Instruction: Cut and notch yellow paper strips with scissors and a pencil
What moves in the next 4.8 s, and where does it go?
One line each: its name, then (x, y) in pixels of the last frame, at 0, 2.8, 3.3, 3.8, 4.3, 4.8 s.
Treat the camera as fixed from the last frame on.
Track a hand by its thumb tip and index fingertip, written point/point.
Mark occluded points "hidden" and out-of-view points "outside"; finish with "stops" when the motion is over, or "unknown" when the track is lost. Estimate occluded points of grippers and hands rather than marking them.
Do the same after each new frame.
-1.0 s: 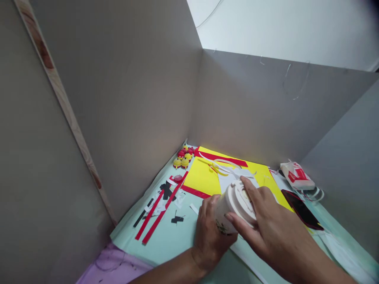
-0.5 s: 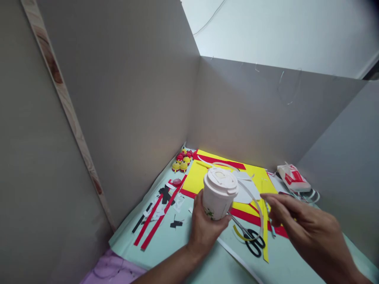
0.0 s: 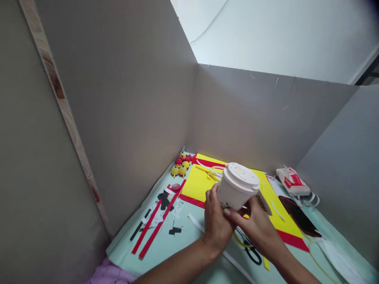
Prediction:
white lidded paper cup: (237, 188) (192, 141) stops
left hand: (241, 211)/(219, 184) (238, 231)/(231, 234) (233, 220)/(226, 227) (232, 216)/(224, 224) (230, 215)/(223, 222) (230, 210)/(221, 217)
right hand: (227, 208)/(234, 195) (195, 151)/(197, 150) (224, 261)/(216, 272) outside (224, 281)/(223, 276) (226, 278)/outside

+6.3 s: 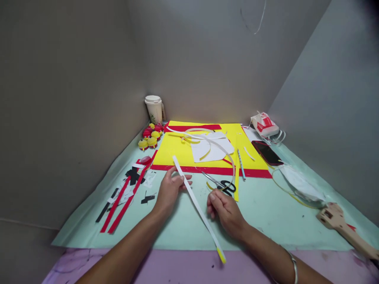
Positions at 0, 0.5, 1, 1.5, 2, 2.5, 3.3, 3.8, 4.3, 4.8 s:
yellow paper strip with white back: (198, 207) (194, 209) (189, 195) (197, 208) (200, 195) (203, 172) (227, 155) (217, 148) (234, 146) (190, 189)
left hand: (187, 175)/(181, 168) (191, 178)/(186, 172) (190, 175)/(188, 177) (186, 172)/(185, 177) (190, 174)/(192, 179) (205, 196)/(202, 193) (199, 184)/(201, 186) (178, 167)/(180, 166) (172, 166)/(179, 167) (172, 164)/(188, 168)

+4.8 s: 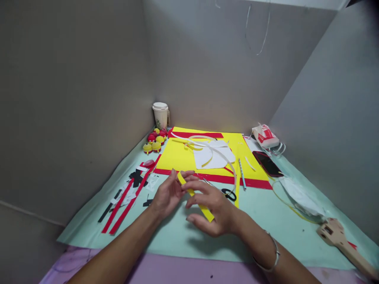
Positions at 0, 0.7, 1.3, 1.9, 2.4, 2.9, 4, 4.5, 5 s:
yellow paper strip with white back: (192, 194) (184, 188) (184, 193) (183, 194) (183, 191) (185, 184) (255, 140) (239, 151) (237, 154)
long yellow paper strip with white back: (229, 163) (229, 163) (230, 162) (229, 148) (210, 132) (205, 135) (205, 135) (205, 135) (200, 140)
left hand: (177, 169)/(191, 173) (184, 177)/(187, 178) (187, 179)/(189, 182) (188, 179)/(190, 184) (188, 177)/(189, 184) (185, 171)/(189, 178) (211, 200)/(209, 208) stops
right hand: (191, 221)/(186, 213) (192, 227)/(184, 201) (232, 186)/(227, 187) (235, 156)/(232, 155) (218, 139)/(214, 137) (202, 190)/(201, 195) (257, 147)/(255, 148) (246, 153)/(247, 146) (202, 150)/(202, 145)

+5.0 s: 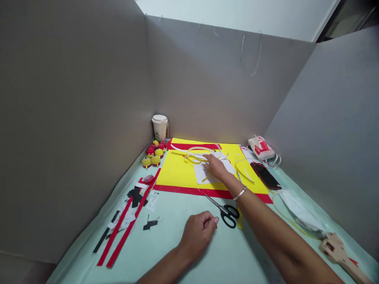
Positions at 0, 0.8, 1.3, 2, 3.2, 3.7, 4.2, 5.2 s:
long yellow paper strip with white back: (205, 159) (217, 225) (205, 233) (209, 236) (204, 244) (202, 236) (206, 264) (197, 235)
long yellow paper strip with white back: (207, 177) (207, 177) (207, 177) (207, 177) (208, 169) (246, 151) (321, 249) (181, 268)
ribbed yellow paper strip: hidden hidden hidden hidden hidden (218, 169) (226, 250) (194, 235)
short curled yellow and white strip: hidden hidden hidden hidden hidden (211, 158) (211, 158) (202, 166)
left hand: (216, 219)/(214, 231) (204, 201)/(209, 206) (200, 198)/(203, 201) (197, 199)/(199, 201) (195, 204)/(196, 208) (190, 198)/(191, 199) (193, 200)/(195, 205) (195, 205)/(195, 205)
right hand: (203, 163)/(203, 158) (217, 234)/(209, 239) (217, 264)/(207, 272) (209, 242)/(207, 242) (204, 181)/(198, 180) (261, 127)/(261, 124) (272, 128)/(265, 132) (202, 180)/(204, 176)

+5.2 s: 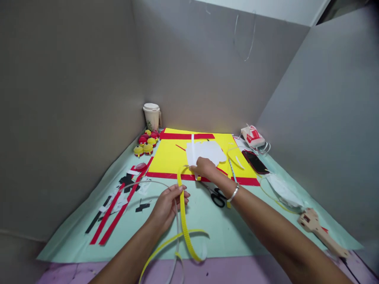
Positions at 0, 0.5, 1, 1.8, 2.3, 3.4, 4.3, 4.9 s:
black-handled scissors: (214, 195) (214, 195) (214, 195) (211, 194) (203, 161) stops
long yellow paper strip with white back: (176, 201) (177, 199) (177, 200) (177, 203) (175, 205) (175, 226) (189, 228) (174, 218)
long yellow paper strip with white back: (169, 241) (169, 241) (169, 241) (169, 241) (169, 241) (180, 253) (221, 230) (179, 214)
ribbed yellow paper strip: (183, 215) (183, 212) (183, 211) (182, 215) (183, 216) (181, 221) (217, 206) (198, 208)
short curled yellow and white strip: (194, 154) (187, 156) (217, 137) (217, 142) stops
left hand: (185, 188)/(185, 188) (187, 188)/(187, 190) (186, 187)/(186, 189) (184, 188)/(185, 189) (183, 188)/(184, 188) (183, 190)/(185, 189) (202, 201)/(204, 207) (189, 194)/(197, 186)
right hand: (194, 168)/(196, 164) (190, 163)/(192, 160) (217, 140)/(219, 137) (222, 202)/(209, 193) (203, 166)/(201, 161) (202, 222)/(196, 225) (208, 182)/(204, 178) (206, 186)/(211, 174)

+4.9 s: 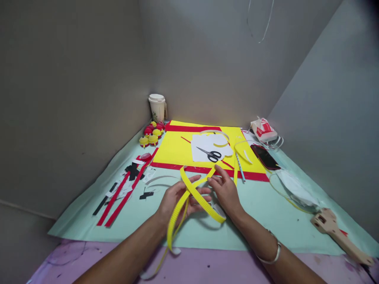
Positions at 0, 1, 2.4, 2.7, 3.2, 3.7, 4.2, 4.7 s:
long yellow paper strip with white back: (175, 207) (180, 202) (186, 204) (185, 216) (182, 200) (186, 205) (176, 203) (168, 199)
long yellow paper strip with white back: (181, 204) (189, 225) (213, 199) (223, 209) (204, 221) (197, 221) (187, 219) (182, 210)
ribbed yellow paper strip: (200, 199) (196, 214) (223, 195) (223, 220) (212, 201) (210, 206) (201, 211) (204, 208)
left hand: (191, 184)/(200, 177) (203, 194)/(204, 201) (218, 221)/(209, 225) (221, 241)/(217, 243) (208, 198)/(208, 208) (209, 208)/(202, 212) (199, 209)/(191, 209) (189, 215)/(191, 205)
right hand: (209, 177)/(215, 166) (210, 175)/(212, 168) (223, 162)/(225, 167) (234, 156)/(231, 159) (212, 171)/(215, 179) (210, 174)/(213, 181) (210, 174)/(213, 182) (216, 167)/(221, 177)

